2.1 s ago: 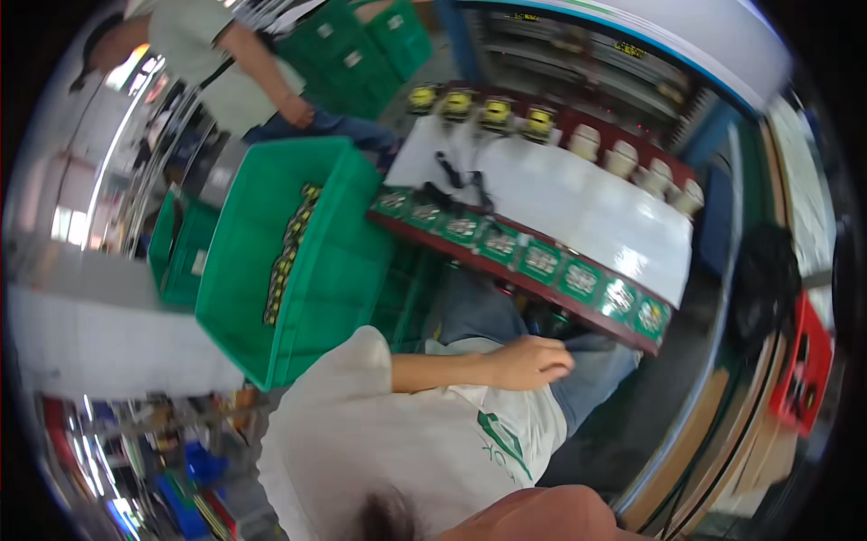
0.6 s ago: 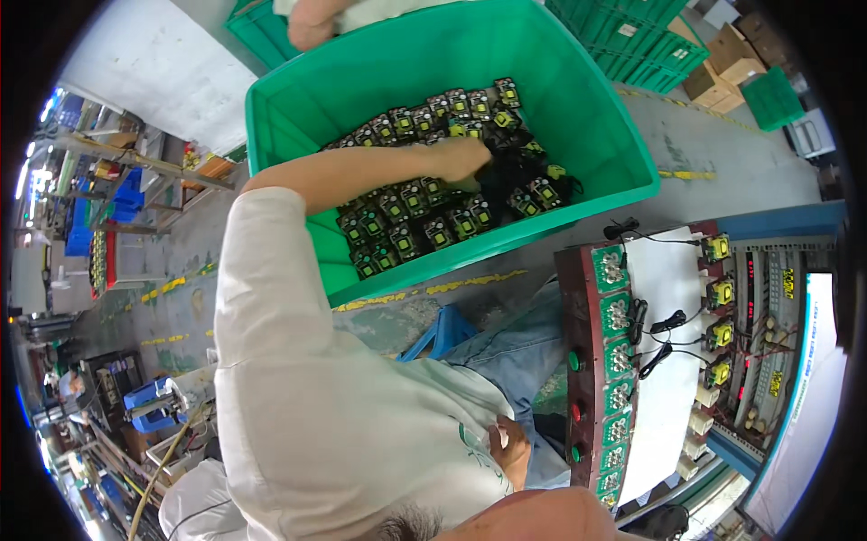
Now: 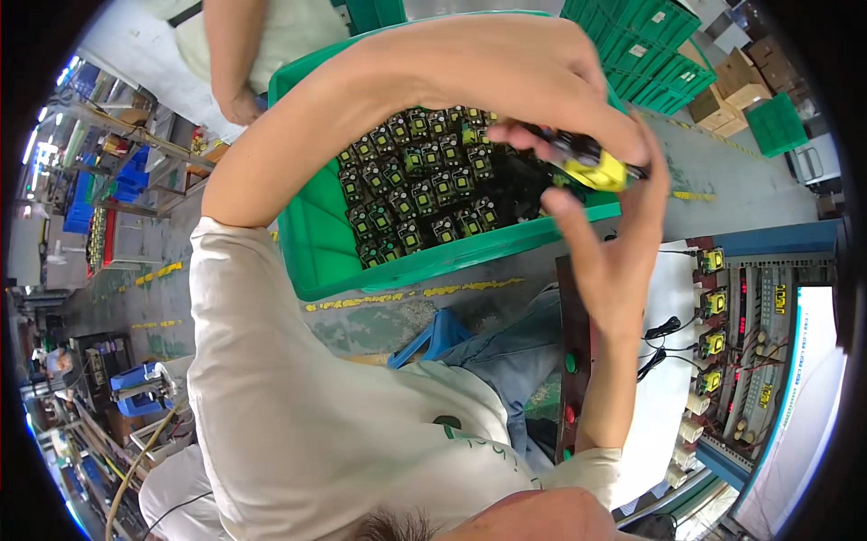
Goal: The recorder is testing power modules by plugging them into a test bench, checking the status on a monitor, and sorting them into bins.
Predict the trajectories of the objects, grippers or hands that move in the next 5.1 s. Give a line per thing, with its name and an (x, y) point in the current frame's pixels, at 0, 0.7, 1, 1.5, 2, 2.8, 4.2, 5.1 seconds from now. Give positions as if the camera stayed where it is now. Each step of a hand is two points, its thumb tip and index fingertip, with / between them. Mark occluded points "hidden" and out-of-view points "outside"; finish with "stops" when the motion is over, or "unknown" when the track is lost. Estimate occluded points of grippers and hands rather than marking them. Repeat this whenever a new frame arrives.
yellow power module with black cable: (593, 162) (606, 434) (555, 422) (679, 383) (598, 424) (491, 461) (465, 440) (465, 429)
yellow power module with black cable: hidden hidden hidden (678, 314) (649, 430) (521, 455) (496, 439) (494, 436)
left hand: (623, 151)/(550, 152) (557, 195)/(552, 186) (545, 183)/(545, 172) (639, 300)/(676, 306) (636, 356)/(660, 373) (530, 176)/(529, 163) (518, 120)/(491, 113) (494, 97)/(495, 102)
right hand: (567, 196)/(621, 133) (573, 476)/(587, 429) (543, 436)/(539, 405) (658, 398)/(667, 356) (582, 438)/(618, 397) (475, 486)/(485, 451) (460, 461)/(468, 431) (459, 451)/(470, 422)

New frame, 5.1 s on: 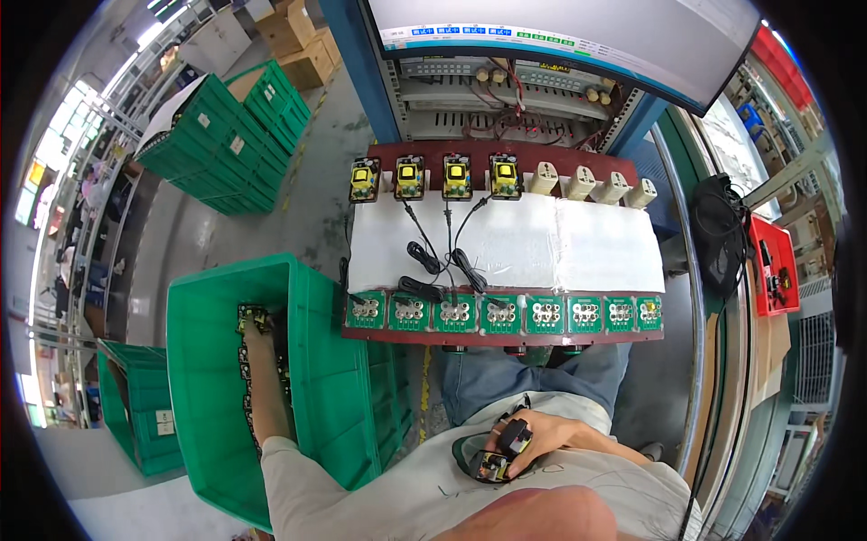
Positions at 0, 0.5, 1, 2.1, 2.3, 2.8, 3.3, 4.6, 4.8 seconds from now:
yellow power module with black cable: (492, 465) (480, 468) (524, 446) (657, 174) (654, 179) (674, 191) (655, 197) stops
yellow power module with black cable: (513, 437) (501, 439) (542, 415) (632, 182) (629, 191) stops
yellow power module with black cable: (260, 319) (265, 318) (166, 320) (582, 171) (580, 171) (585, 183) (591, 185) stops
yellow power module with black cable: (247, 316) (246, 320) (152, 342) (551, 158) (550, 156) (562, 164) (543, 172) (554, 182) (554, 182)
left hand: (252, 314)/(257, 313) (252, 315)/(255, 316) (160, 336)/(160, 320) (568, 160)/(562, 163) (565, 161)/(558, 165) (568, 164)/(556, 170) (533, 146)/(534, 174) (626, 309)/(619, 281) (618, 326)/(615, 298)
right hand: (510, 477)/(489, 457) (499, 477)/(478, 458) (537, 458)/(510, 430) (625, 170)/(620, 173) (618, 179)/(617, 186) (665, 168)/(647, 188) (645, 176)/(633, 200) (642, 275)/(640, 263) (635, 284)/(632, 266)

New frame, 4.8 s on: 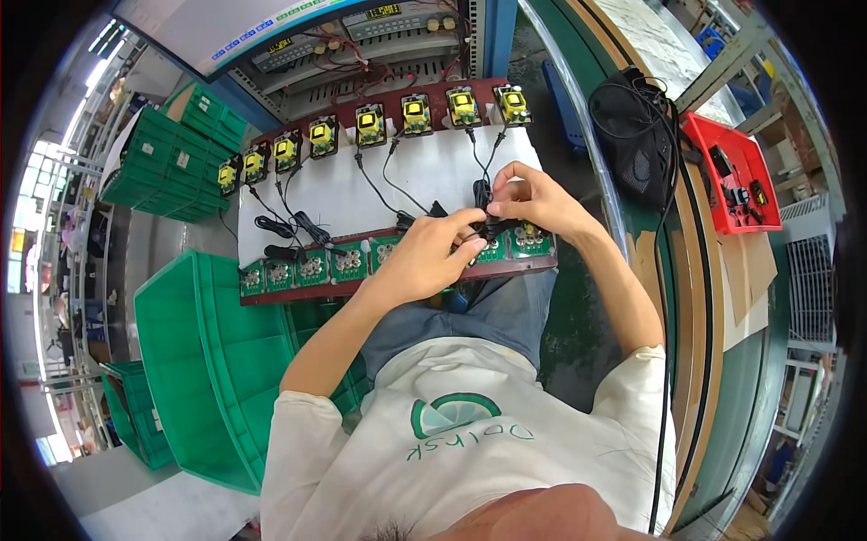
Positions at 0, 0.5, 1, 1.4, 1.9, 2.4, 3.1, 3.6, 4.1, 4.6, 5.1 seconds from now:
left hand: (474, 255)/(476, 226) (465, 244)/(472, 205) (448, 204)/(455, 184) (485, 242)/(494, 230) (486, 268)/(490, 239) (485, 273)/(496, 256) (473, 220)/(471, 219) (441, 226)/(439, 225) (467, 216)/(471, 205) (474, 236)/(477, 230) (470, 237)/(470, 237)
right hand: (504, 206)/(498, 187) (512, 194)/(516, 185) (522, 197)/(518, 193) (516, 198)/(515, 177) (525, 197)/(536, 191) (555, 221)/(557, 209) (555, 233)/(556, 228) (552, 234)/(553, 222) (540, 222)/(554, 216) (539, 220)/(560, 214) (534, 224)/(550, 216)

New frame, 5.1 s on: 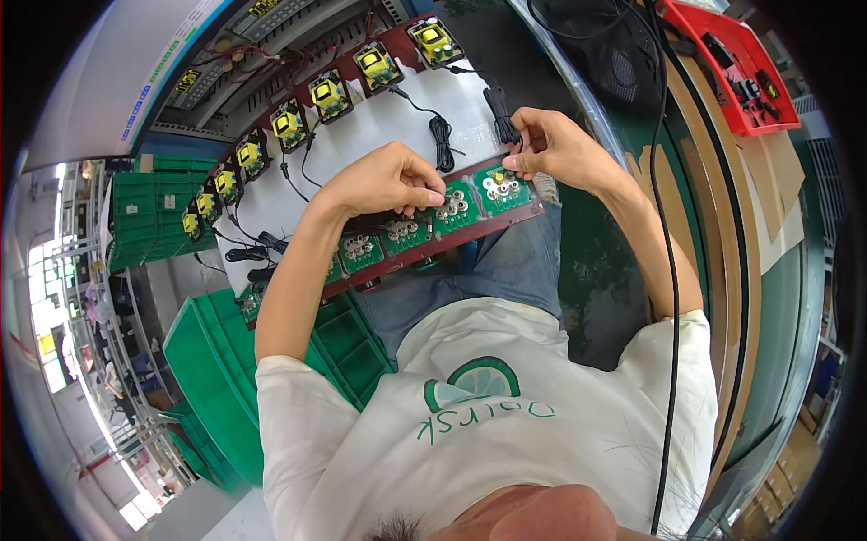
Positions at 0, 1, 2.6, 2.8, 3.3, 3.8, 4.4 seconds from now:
left hand: (436, 203)/(437, 202) (340, 221)/(326, 205) (346, 301)/(350, 280) (339, 299)/(344, 280) (360, 311)/(360, 297) (344, 282)/(337, 266) (351, 246)/(351, 236)
right hand: (508, 167)/(525, 153) (467, 206)/(462, 183) (432, 250)/(425, 258) (441, 280)/(433, 277) (405, 204)/(409, 198) (403, 207)/(407, 202) (407, 212)/(407, 201)

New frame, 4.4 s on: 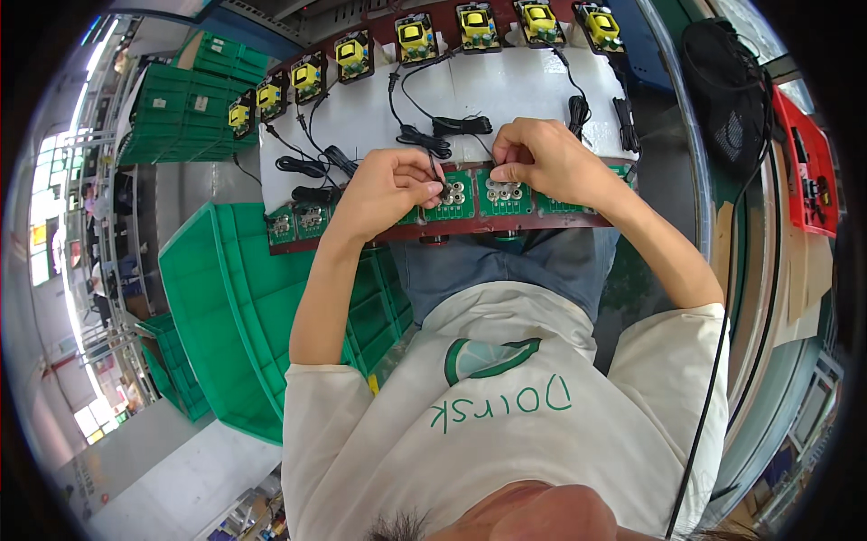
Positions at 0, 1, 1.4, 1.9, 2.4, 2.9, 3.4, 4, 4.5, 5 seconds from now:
yellow power module with black cable: (241, 115) (241, 115) (241, 115) (241, 115) (241, 115) (241, 115) (241, 115) (241, 115) (259, 103) (261, 91)
yellow power module with black cable: (354, 55) (354, 55) (354, 55) (354, 55) (354, 55) (354, 55) (354, 55) (354, 55) (354, 55) (377, 20)
left hand: (434, 191)/(438, 181) (434, 181)/(425, 182) (316, 199)/(310, 212) (337, 192)/(330, 207) (373, 185)/(364, 190) (252, 148)/(256, 176) (296, 195)/(288, 212) (231, 195)/(246, 227) (264, 85)/(273, 89) (277, 79)/(277, 76)
right hand: (508, 176)/(512, 165) (507, 174)/(508, 160) (512, 282)/(512, 279) (518, 241)/(524, 242) (410, 174)/(431, 162) (309, 120)/(350, 108) (320, 205)/(331, 183) (319, 195)/(326, 182) (305, 35)/(340, 18) (348, 37)/(381, 10)

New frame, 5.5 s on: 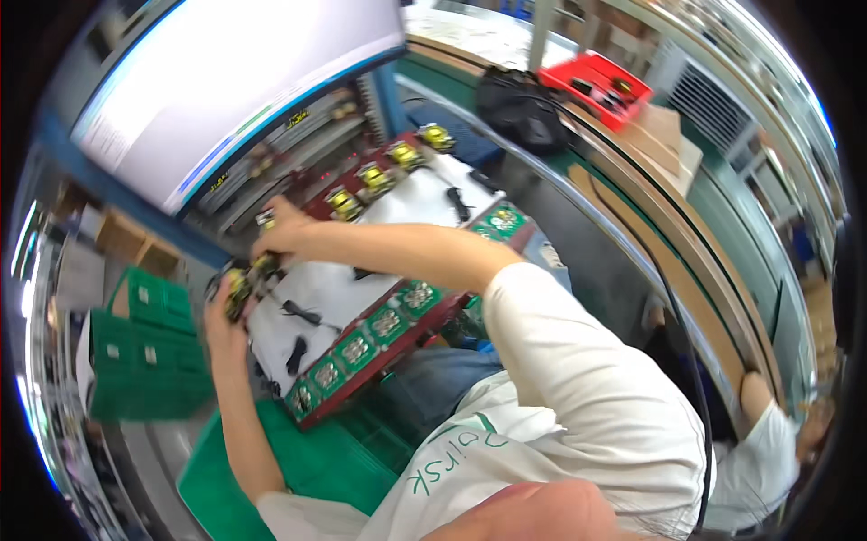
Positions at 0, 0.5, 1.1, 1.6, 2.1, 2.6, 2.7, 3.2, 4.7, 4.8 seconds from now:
yellow power module with black cable: (224, 288) (339, 435) (693, 238) (701, 242) hidden hidden hidden hidden hidden hidden
yellow power module with black cable: (238, 291) (387, 463) (706, 258) (702, 254) hidden hidden hidden hidden hidden hidden
yellow power module with black cable: (267, 262) (535, 338) (713, 275) (707, 272) (704, 249) (710, 262) (718, 277) hidden hidden hidden
yellow power module with black cable: (268, 220) (506, 290) (732, 280) (724, 274) hidden hidden hidden hidden hidden hidden
left hand: (229, 286)/(235, 277) (320, 481)/(361, 443) (711, 258)/(697, 243) (707, 244)/(685, 223) (709, 223)/(689, 210) (644, 256)/(645, 258) (621, 284)/(624, 285) (510, 351)/(507, 354) (346, 481)/(346, 485) (356, 479)/(353, 482)
right hand: (259, 259)/(267, 214) (521, 341)/(454, 264) (727, 268)/(737, 264) (719, 264)/(724, 265) (704, 245)/(718, 229) (712, 265)/(720, 246) (720, 279)/(726, 260) (647, 285)/(641, 273) (487, 356)/(491, 354) (487, 360)/(491, 358)

